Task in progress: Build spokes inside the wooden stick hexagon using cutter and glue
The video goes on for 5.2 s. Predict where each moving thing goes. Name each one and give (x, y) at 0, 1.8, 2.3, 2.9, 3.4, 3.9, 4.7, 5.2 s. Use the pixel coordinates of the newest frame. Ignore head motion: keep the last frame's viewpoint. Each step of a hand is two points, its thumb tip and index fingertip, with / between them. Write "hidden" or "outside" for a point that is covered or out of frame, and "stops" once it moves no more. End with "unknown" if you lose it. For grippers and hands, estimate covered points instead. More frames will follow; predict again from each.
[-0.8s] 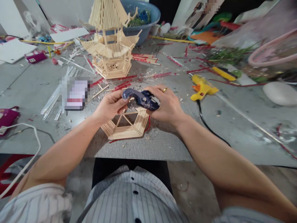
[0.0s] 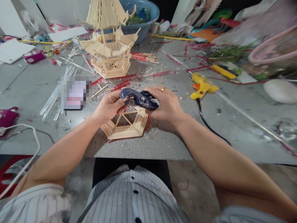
blue cutter pliers: (139, 98) (138, 99) (138, 99) (138, 99) (142, 94) (148, 90) (146, 93) (147, 93)
short wooden stick: (125, 100) (125, 103) (125, 103) (127, 103) (130, 103) (129, 118) (128, 124) (128, 124)
left hand: (133, 98)/(127, 103) (125, 105)/(125, 109) (127, 103)/(126, 109) (128, 102)/(126, 108) (131, 104)/(129, 109) (127, 118)/(127, 121) (124, 124)/(125, 129) (125, 125)/(126, 129)
right hand: (146, 107)/(140, 95) (148, 111)/(142, 99) (148, 111)/(142, 99) (146, 110)/(143, 99) (145, 105)/(147, 98) (145, 100)/(156, 90) (143, 101)/(152, 96) (144, 100)/(150, 94)

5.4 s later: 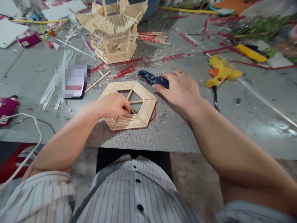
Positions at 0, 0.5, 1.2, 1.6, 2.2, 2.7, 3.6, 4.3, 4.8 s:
blue cutter pliers: (154, 79) (154, 80) (154, 80) (154, 80) (157, 81) (187, 44) (229, 31) (149, 80) (147, 83)
short wooden stick: (131, 115) (131, 114) (131, 114) (132, 113) (135, 104) (137, 94) hidden (131, 82) (127, 84)
left hand: (129, 116)/(129, 118) (130, 116)/(128, 118) (130, 116)/(127, 118) (131, 116)/(129, 118) (133, 104)/(129, 107) (137, 95)/(135, 98) (146, 109)/(144, 112) (130, 84)/(128, 88) (129, 86)/(124, 91)
right hand: (152, 86)/(159, 80) (154, 85)/(159, 81) (155, 86)/(159, 81) (155, 86)/(159, 80) (170, 92)/(168, 85) (167, 66)/(168, 71) (185, 57)/(177, 57) (156, 92)/(151, 73) (155, 93)/(151, 82)

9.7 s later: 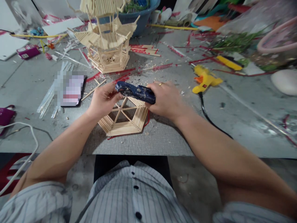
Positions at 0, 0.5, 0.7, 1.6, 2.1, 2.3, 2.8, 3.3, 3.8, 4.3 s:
blue cutter pliers: (136, 92) (135, 92) (135, 92) (147, 79) (137, 90) (136, 90) (136, 91) (136, 91) (136, 91) (148, 81)
short wooden stick: (119, 94) (119, 93) (119, 93) (125, 90) (123, 90) (121, 90) (120, 91) (120, 91) (119, 92) (129, 111)
left hand: (125, 95)/(123, 93) (125, 94)/(124, 91) (126, 95)/(123, 93) (126, 91)/(124, 94) (123, 93)/(118, 99) (123, 93)/(120, 99) (124, 93)/(122, 98) (123, 92)/(123, 97) (124, 92)/(120, 98) (128, 112)/(126, 115)
right hand: (147, 101)/(144, 92) (146, 102)/(145, 93) (146, 102)/(145, 94) (150, 94)/(149, 78) (146, 99)/(143, 85) (146, 99)/(143, 86) (146, 100)/(143, 88) (146, 100)/(145, 88) (145, 102)/(145, 93) (147, 91)/(156, 82)

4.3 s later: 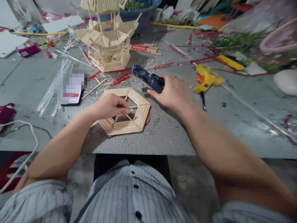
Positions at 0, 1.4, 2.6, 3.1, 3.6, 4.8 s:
blue cutter pliers: (149, 79) (147, 88) (146, 84) stops
short wooden stick: (129, 110) (129, 117) (127, 114) (123, 111) (122, 95) (112, 83)
yellow hot glue gun: (208, 78) (208, 78) (206, 77) (205, 77) (204, 73) (160, 83)
left hand: (129, 111)/(127, 114) (126, 120)/(126, 123) (124, 115)/(123, 118) (126, 108)/(124, 110) (123, 94)/(121, 95) (113, 81)/(109, 85)
right hand: (148, 90)/(158, 80) (144, 95)/(155, 84) (209, 73)/(213, 75) (203, 84)/(217, 85) (198, 81)/(210, 77) (146, 98)/(148, 89)

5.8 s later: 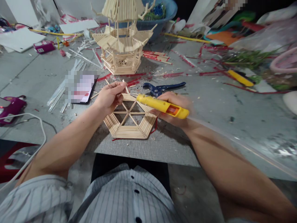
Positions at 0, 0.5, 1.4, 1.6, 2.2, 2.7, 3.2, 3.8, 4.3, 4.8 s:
short wooden stick: (126, 87) (127, 87) (127, 87) (127, 87) (128, 87) (128, 87) (132, 93) (135, 95) stops
yellow hot glue gun: (163, 106) (163, 106) (163, 107) (163, 107) (165, 105) (165, 106) (175, 92) stops
left hand: (128, 83)/(123, 89) (128, 84)/(123, 89) (128, 84)/(123, 89) (128, 84)/(124, 89) (128, 85)/(125, 91) (130, 84)/(125, 90) (136, 90)/(132, 93) (137, 94)/(136, 97) stops
right hand: (149, 112)/(155, 106) (149, 113)/(155, 108) (150, 112)/(156, 108) (150, 111)/(156, 107) (150, 110)/(157, 108) (149, 112)/(157, 109) (164, 98)/(165, 102) stops

